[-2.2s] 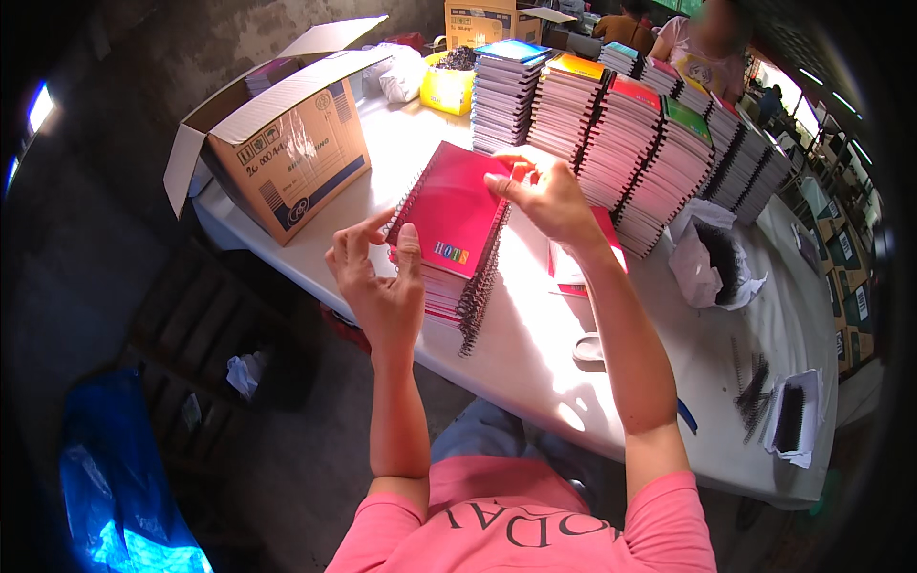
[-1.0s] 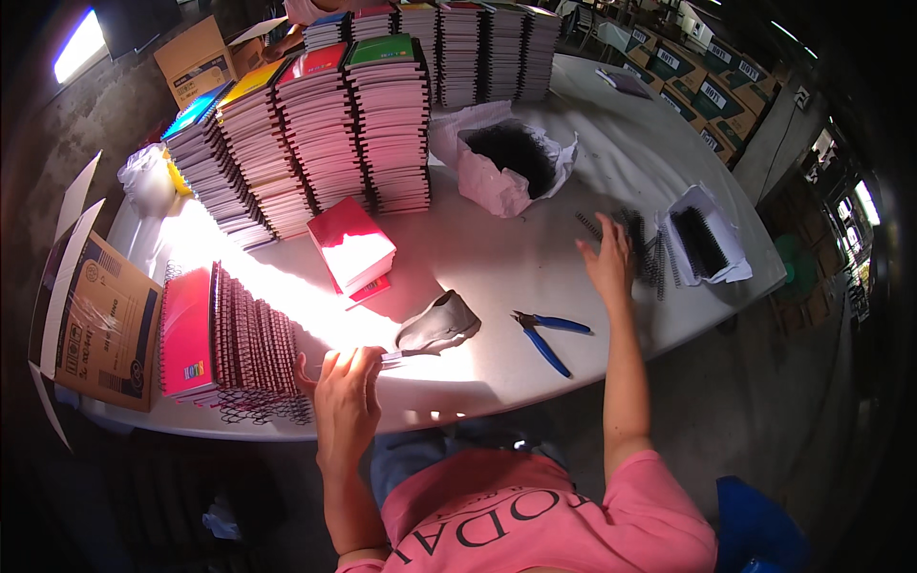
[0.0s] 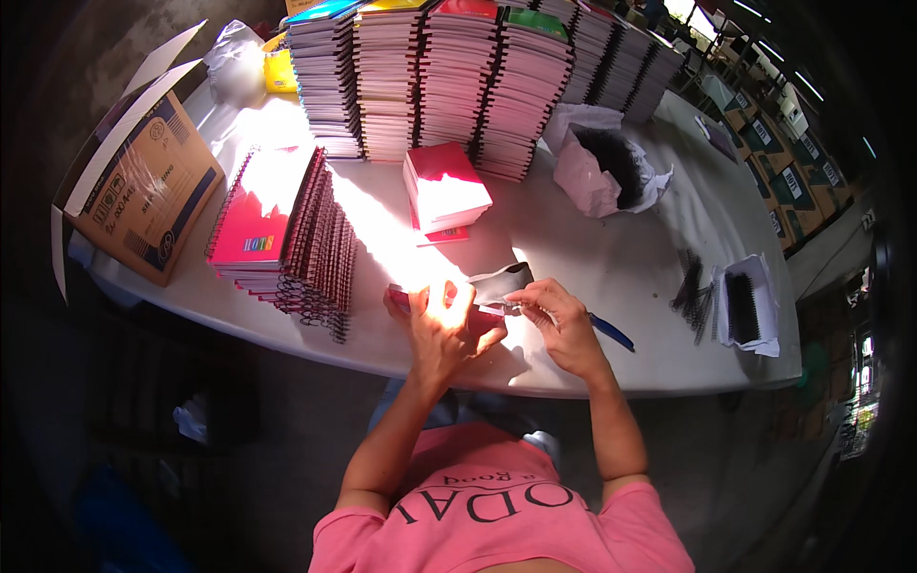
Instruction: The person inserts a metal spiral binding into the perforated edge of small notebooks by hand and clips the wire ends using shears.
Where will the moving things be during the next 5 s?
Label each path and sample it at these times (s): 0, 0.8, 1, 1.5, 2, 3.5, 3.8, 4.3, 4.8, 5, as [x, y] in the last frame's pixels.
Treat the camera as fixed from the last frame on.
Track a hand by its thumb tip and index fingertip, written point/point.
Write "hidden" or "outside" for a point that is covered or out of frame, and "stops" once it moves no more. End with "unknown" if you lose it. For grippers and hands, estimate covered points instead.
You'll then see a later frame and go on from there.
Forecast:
red notebook: [447, 311] [447, 310] [445, 308] [450, 314] [454, 311] [470, 312] [471, 305] [471, 300] [463, 293] [465, 295]
blue-handled wire shears: [609, 332] [609, 332] [609, 332] [609, 332] [609, 332] [596, 345] [592, 338] [493, 329] [495, 352] [482, 360]
black metal spiral coil: [524, 307] [529, 325] [537, 362] [550, 350] [544, 343] [507, 306] [491, 291] [492, 283] [475, 281] [477, 283]
left hand: [498, 322]/[471, 291] [484, 323]/[460, 294] [482, 325]/[456, 294] [484, 334]/[458, 301] [472, 328]/[448, 293] [445, 290]/[401, 247] [452, 294]/[391, 253] [453, 306]/[375, 263] [459, 310]/[385, 279] [459, 310]/[381, 283]
right hand: [525, 310]/[515, 296] [506, 329]/[503, 301] [512, 307]/[501, 279] [513, 311]/[504, 299] [505, 304]/[493, 290] [588, 360]/[607, 326] [571, 349]/[589, 316] [482, 353]/[480, 316] [485, 369]/[476, 328] [500, 364]/[477, 343]

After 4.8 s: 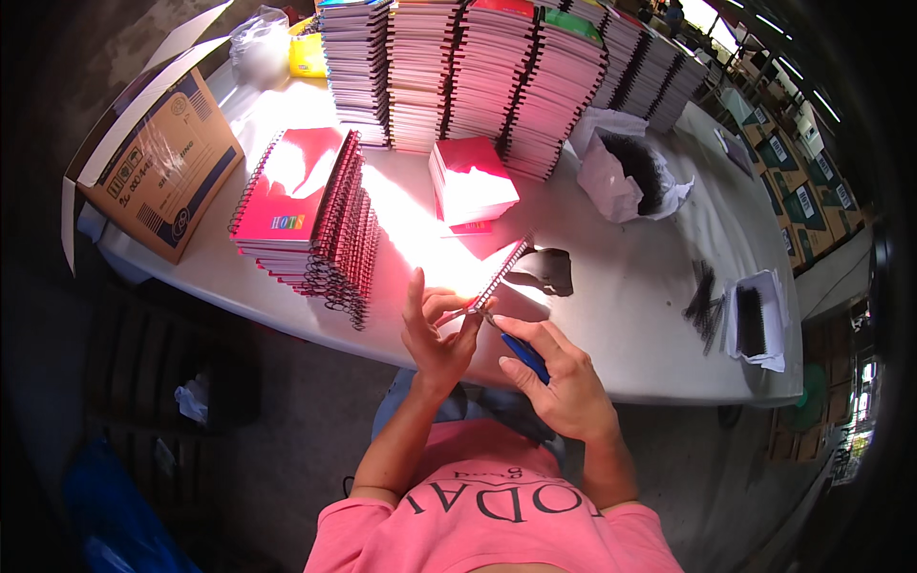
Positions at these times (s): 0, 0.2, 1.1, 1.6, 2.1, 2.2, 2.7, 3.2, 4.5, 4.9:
red notebook: [490, 286] [491, 288] [362, 112] [291, 181] [299, 182] [295, 180] [284, 183] stops
red notebook: [476, 176] [476, 176] [476, 176] [476, 176] [479, 178] [481, 175] [538, 252] [468, 316] [475, 308] [481, 315]
blue-handled wire shears: [519, 347] [505, 355] [628, 342] stops
black metal spiral coil: [500, 275] [503, 277] [322, 116] [337, 177] [340, 182] [335, 181] hidden hidden hidden hidden
black metal spiral coil: hidden hidden hidden hidden hidden hidden hidden [702, 292] [550, 318] [562, 351]
left hand: [481, 304]/[412, 268] [481, 303]/[408, 271] [253, 235]/[186, 220] [299, 236]/[235, 201] [306, 236]/[280, 209] [301, 233]/[276, 210] [466, 309]/[401, 243] [455, 321]/[476, 302] [519, 330]/[494, 296] [508, 335]/[487, 300]
right hand: [506, 364]/[499, 322] [521, 360]/[498, 338] [424, 44]/[431, 20] [278, 126]/[229, 100] [497, 177]/[515, 175] [499, 173]/[518, 170] [546, 286]/[572, 266] [706, 290]/[717, 273] [545, 315]/[533, 307] [551, 288]/[542, 251]

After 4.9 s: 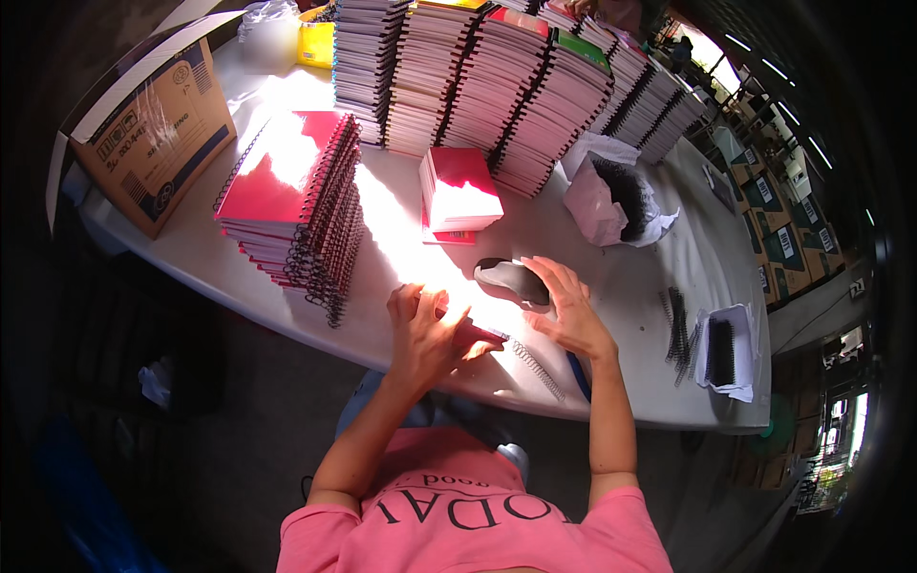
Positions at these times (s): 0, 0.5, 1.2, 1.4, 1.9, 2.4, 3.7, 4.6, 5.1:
red notebook: [458, 324] [459, 330] [459, 324] [462, 325] [468, 320] [480, 302] [431, 249] [278, 161] [278, 161]
red notebook: [464, 183] [464, 183] [464, 183] [464, 183] [464, 183] [464, 183] [464, 183] [470, 187] [486, 169]
grey shoe-shaped rubber tool: [513, 282] [530, 327] [511, 329] [514, 304] [492, 271] [501, 281] stops
blue-handled wire shears: [579, 372] [579, 372] [579, 372] [579, 372] [579, 372] [579, 353] [607, 360] stops
black metal spiral coil: [536, 367] [545, 365] [544, 360] [523, 349] [513, 329] [495, 292] [405, 185] [210, 154] hidden
left hand: [483, 346]/[466, 309] [479, 349]/[466, 313] [478, 331]/[437, 275] [468, 332]/[422, 272] [466, 318]/[424, 276] [458, 309]/[415, 256] [370, 290]/[332, 262] [251, 342]/[181, 298] [454, 225]/[440, 186]
right hand: [530, 304]/[525, 267] [515, 323]/[510, 318] [496, 312]/[488, 300] [498, 306]/[496, 296] [516, 280]/[513, 256] [572, 371]/[579, 342] [504, 231]/[538, 163] [479, 199]/[500, 195] [492, 183]/[518, 181]

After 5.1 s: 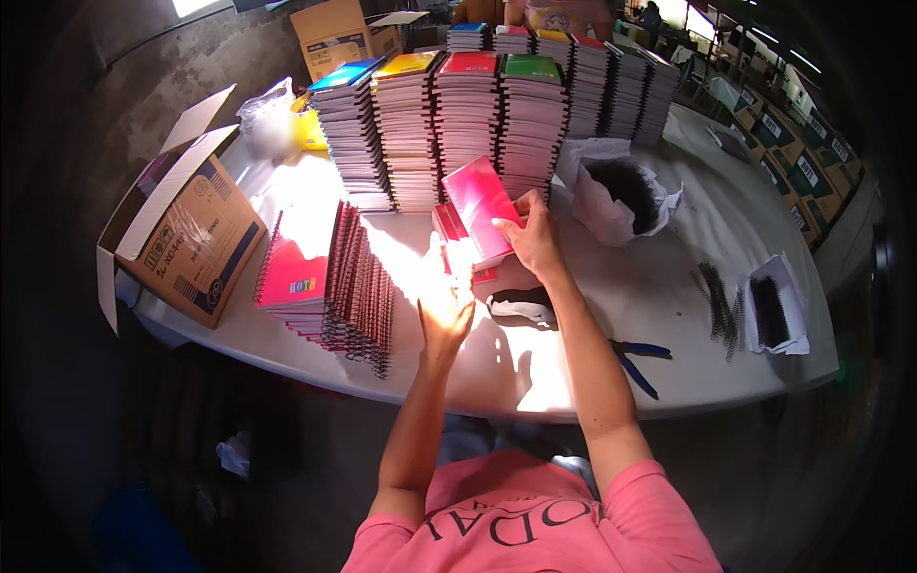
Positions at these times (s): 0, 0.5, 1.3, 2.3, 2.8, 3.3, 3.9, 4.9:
red notebook: [483, 209] [477, 354] [481, 347] [488, 349] [490, 355] [489, 351] [493, 346] [500, 317]
grey shoe-shaped rubber tool: [523, 307] [523, 307] [523, 307] [523, 306] [568, 359] [526, 358] [527, 329] [518, 303]
blue-handled wire shears: [635, 360] [635, 360] [635, 360] [635, 360] [635, 360] [635, 360] [635, 360] [598, 369]
black metal spiral coil: hidden [712, 288] [568, 337] [584, 372] [548, 371] [578, 382] [569, 361] [521, 307]
left hand: [465, 269]/[443, 238] [466, 349]/[465, 335] [527, 359]/[498, 331] [516, 363]/[489, 331] [514, 367]/[493, 329] [513, 370]/[490, 331] [511, 354]/[454, 303] [490, 331]/[430, 295]
right hand: [494, 220]/[516, 211] [715, 301]/[730, 283] [556, 336]/[549, 323] [551, 312]/[531, 285] [549, 362]/[540, 352] [532, 347]/[516, 340] [510, 327]/[499, 317] [588, 381]/[596, 354]

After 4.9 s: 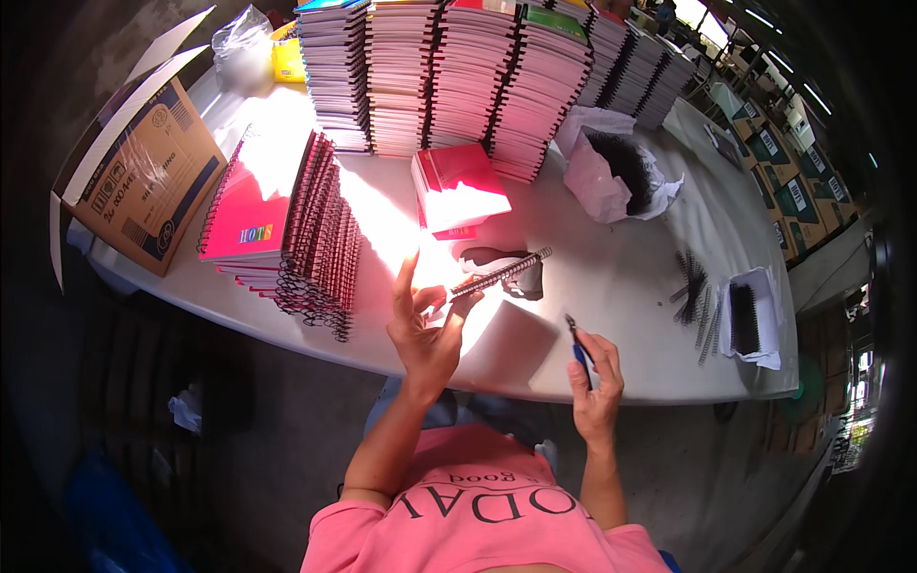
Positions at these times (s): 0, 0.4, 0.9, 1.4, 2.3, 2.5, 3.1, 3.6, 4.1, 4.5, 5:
red notebook: [484, 284] [487, 295] [478, 295] [484, 288] [320, 130] [251, 211] [257, 190] stops
red notebook: [464, 185] [464, 185] [464, 185] [464, 185] [464, 185] [464, 185] [464, 185] [490, 186] [435, 322] [439, 315] [441, 311]
blue-handled wire shears: [580, 351] [517, 333] [513, 347] [584, 330] hidden hidden [615, 340] stops
black metal spiral coil: [502, 272] [508, 284] [497, 279] [498, 262] hidden hidden [329, 186] hidden hidden hidden hidden
left hand: [470, 297]/[408, 250] [466, 298]/[387, 256] [474, 304]/[399, 260] [447, 290]/[367, 259] [230, 243]/[224, 210] [202, 266]/[202, 213] [212, 268]/[198, 212] [426, 319]/[381, 263] [439, 316]/[448, 308] [489, 322]/[457, 300] [489, 326]/[460, 296]
right hand: [569, 362]/[579, 334] [501, 353]/[504, 314] [499, 361]/[496, 322] [577, 342]/[591, 317] [266, 79]/[223, 49] [223, 208]/[176, 165] [334, 107]/[335, 107] [499, 185]/[512, 185] [681, 291]/[699, 275] [716, 281]/[726, 247] [664, 272]/[662, 255]

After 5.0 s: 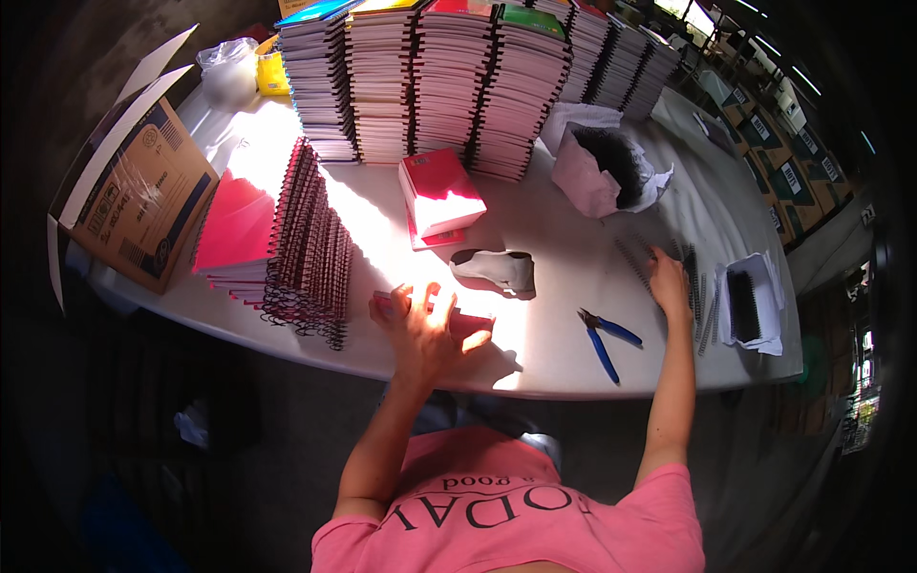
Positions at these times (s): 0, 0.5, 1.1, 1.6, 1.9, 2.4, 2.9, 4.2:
grey shoe-shaped rubber tool: [494, 271] [494, 271] [494, 271] [494, 271] [494, 271] [554, 292] [504, 332] [490, 306]
black metal spiral coil: [656, 261] [540, 311] [524, 312] [520, 318] [520, 322] [542, 341] [544, 345] [535, 350]
left hand: [483, 327]/[452, 300] [483, 327]/[454, 300] [485, 331]/[460, 301] [477, 327]/[458, 300] [470, 329]/[456, 298] [473, 339]/[449, 304] [468, 333]/[449, 304] [472, 315]/[446, 279]
right hand: [658, 263]/[656, 246] [514, 312]/[501, 286] [502, 324]/[497, 308] [497, 321]/[486, 286] [505, 327]/[496, 317] [524, 311]/[516, 293] [499, 325]/[485, 315] [483, 302]/[471, 291]

